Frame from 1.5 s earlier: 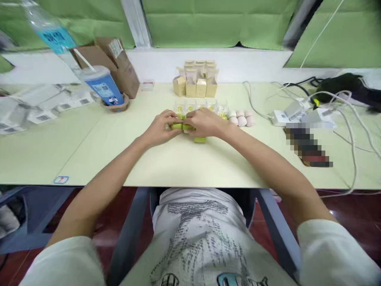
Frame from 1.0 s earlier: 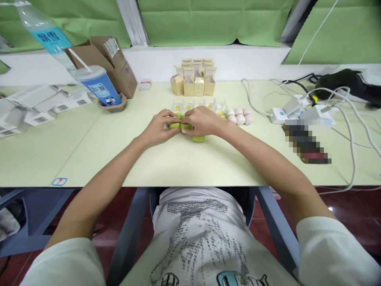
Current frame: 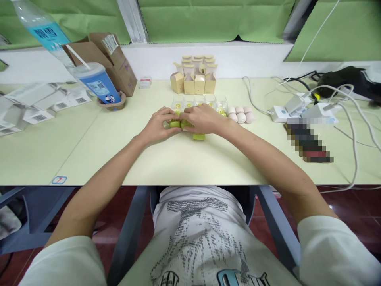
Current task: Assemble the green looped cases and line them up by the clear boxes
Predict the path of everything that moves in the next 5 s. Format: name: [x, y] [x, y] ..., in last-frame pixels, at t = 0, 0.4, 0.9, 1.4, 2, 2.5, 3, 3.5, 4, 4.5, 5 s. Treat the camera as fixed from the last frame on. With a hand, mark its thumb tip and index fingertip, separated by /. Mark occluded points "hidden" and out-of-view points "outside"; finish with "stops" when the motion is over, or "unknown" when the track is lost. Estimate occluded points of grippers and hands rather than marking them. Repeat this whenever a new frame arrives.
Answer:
green looped case: hidden [199, 126] [197, 125] [202, 129] [209, 135] [212, 127] [210, 128] [209, 127] [211, 127] [217, 126] [216, 126]
green looped case: [199, 136] [199, 136] [199, 146] [198, 138] stops
pale pink earbud pod: hidden hidden hidden [250, 118] [257, 120] [228, 123] [224, 126] [220, 124] [211, 120] [211, 121] [210, 123]
left hand: [181, 129]/[182, 121] [186, 128]/[183, 121] [199, 133]/[198, 134] [208, 159]/[211, 142] [213, 143]/[215, 122] [221, 145]/[215, 118] [220, 155]/[216, 118] [220, 154]/[210, 120] [216, 143]/[213, 112] [223, 139]/[216, 112] [215, 135]/[222, 115]
right hand: [185, 123]/[181, 118] [205, 118]/[198, 118] [201, 127]/[196, 131] [254, 122]/[251, 108] [257, 125]/[256, 116] [230, 130]/[226, 111] [227, 134]/[220, 119] [222, 127]/[212, 116] [220, 128]/[224, 119] [212, 138]/[213, 113] [210, 140]/[214, 117]

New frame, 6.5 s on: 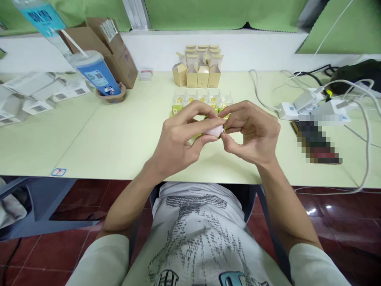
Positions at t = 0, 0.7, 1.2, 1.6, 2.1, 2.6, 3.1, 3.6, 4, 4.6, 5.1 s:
green looped case: [221, 131] [224, 127] [224, 120] [219, 116] [216, 115] [214, 121] [220, 121] [223, 121] [225, 116] [206, 94] [200, 108]
pale pink earbud pod: [215, 130] [216, 127] [214, 118] [209, 114] [204, 114] [205, 122] [216, 130] [221, 129] [218, 117] [203, 101] [201, 107]
left hand: [223, 139]/[233, 127] [232, 142]/[231, 123] [220, 126]/[223, 100] [222, 128]/[216, 106] [219, 132]/[211, 110] [209, 127]/[205, 104] [222, 138]/[217, 113] [227, 134]/[220, 112] [202, 108]/[198, 109] [172, 99]/[172, 97] [175, 110]/[176, 106]
right hand: [214, 140]/[222, 128] [219, 148]/[228, 121] [216, 138]/[221, 108] [215, 132]/[220, 106] [221, 127]/[224, 131] [219, 124]/[221, 125] [220, 125]/[221, 124] [217, 124]/[221, 122] [225, 112]/[225, 113] [205, 100]/[201, 90] [203, 110]/[198, 107]

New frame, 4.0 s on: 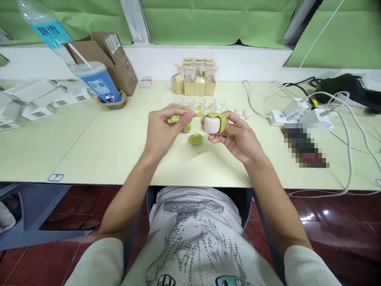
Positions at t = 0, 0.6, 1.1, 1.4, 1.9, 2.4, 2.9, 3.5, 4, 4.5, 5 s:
green looped case: [218, 124] [202, 103] [197, 116] [196, 118] [196, 118] [196, 118] hidden hidden [194, 117] stops
pale pink earbud pod: [212, 125] [199, 109] [198, 115] [197, 118] [196, 122] [195, 122] hidden hidden hidden [196, 122] [196, 121]
left hand: [197, 117]/[194, 117] [171, 107]/[170, 105] [173, 117]/[174, 113] [172, 117]/[174, 113] [173, 117]/[174, 113] [173, 116]/[174, 114] [173, 117]/[174, 113] [172, 117]/[173, 114] [172, 117]/[173, 113] [171, 115]/[173, 113] [168, 109]/[168, 109]
right hand: [218, 121]/[219, 121] [201, 109]/[197, 99] [200, 117]/[195, 115] [198, 117]/[195, 116] [200, 117]/[195, 115] [197, 113]/[190, 110] [189, 115]/[185, 117] [190, 114]/[184, 115] [190, 111]/[186, 109] [198, 116]/[196, 114] [215, 95]/[210, 100]

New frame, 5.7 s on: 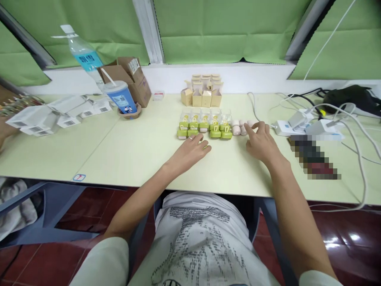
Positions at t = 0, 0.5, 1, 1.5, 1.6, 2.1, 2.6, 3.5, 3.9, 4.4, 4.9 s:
green looped case: [209, 146] [214, 145] [211, 142] [211, 142] [211, 142] [210, 140] [208, 140] [218, 141] [218, 140] [221, 144] [222, 145]
pinkish white earbud pod: [244, 130] [248, 135] [244, 127] [223, 140] [225, 140] [225, 140] [220, 138] [215, 138] [215, 139] [217, 144] [214, 145]
left hand: [200, 149]/[205, 151] [214, 153]/[219, 139] [217, 149]/[219, 134] [217, 148]/[222, 134] [217, 148]/[222, 133] [219, 147]/[221, 131] [219, 147]/[216, 132] [224, 150]/[218, 133] [224, 149]/[219, 133] [223, 150]/[226, 138] [223, 150]/[225, 141]
right hand: [249, 143]/[243, 126] [249, 140]/[245, 130] [238, 135]/[238, 119] [220, 147]/[219, 135] [221, 146]/[220, 134] [222, 142]/[218, 134] [218, 139]/[215, 132] [213, 148]/[216, 132] [219, 143]/[218, 137] [224, 147]/[220, 142] [222, 148]/[219, 143]

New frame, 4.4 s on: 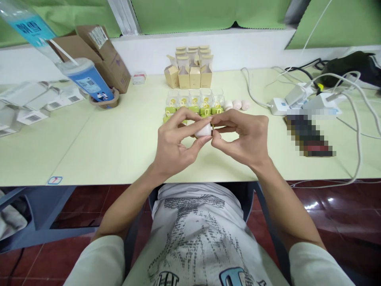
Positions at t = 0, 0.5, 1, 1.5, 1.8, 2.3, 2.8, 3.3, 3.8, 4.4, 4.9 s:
green looped case: [211, 130] [210, 130] [208, 133] [200, 118] [197, 117] [202, 118] [208, 119] [208, 122] [207, 123] [209, 124] [206, 139]
pinkish white earbud pod: [204, 130] [204, 131] [201, 132] [190, 116] [187, 115] [192, 120] [201, 123] [204, 127] [206, 127] [209, 125] [206, 140]
left hand: [213, 137]/[216, 121] [213, 137]/[215, 125] [217, 137]/[212, 128] [200, 123]/[194, 110] [197, 120]/[190, 108] [209, 136]/[195, 111] [204, 127]/[196, 105] [208, 133]/[205, 113] [205, 129]/[200, 113] [201, 119]/[200, 116] [201, 154]/[196, 141]
right hand: [214, 133]/[209, 127] [212, 134]/[208, 128] [208, 136]/[205, 127] [215, 116]/[214, 117] [216, 114]/[213, 123] [210, 115]/[215, 130] [211, 111]/[211, 119] [205, 119]/[206, 123] [204, 129]/[205, 121] [204, 132]/[198, 124] [203, 145]/[200, 143]

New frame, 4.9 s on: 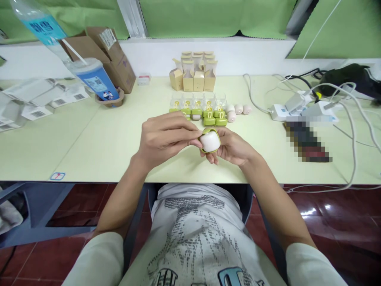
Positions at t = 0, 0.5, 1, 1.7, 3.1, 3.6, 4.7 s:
green looped case: [210, 140] [206, 143] [213, 123] [199, 107] [196, 121] stops
pinkish white earbud pod: [210, 141] [208, 137] [212, 124] [197, 113] [196, 127] stops
left hand: [206, 155]/[201, 142] [206, 139]/[207, 137] [150, 107]/[156, 111] [176, 120]/[171, 107] [182, 126]/[181, 118] [183, 127]/[180, 118] [173, 116]/[171, 113]
right hand: [207, 146]/[204, 144] [203, 152]/[200, 148] [210, 123]/[208, 120] [199, 110]/[196, 100] [196, 124]/[193, 121] [197, 122]/[193, 120] [207, 118]/[204, 110]

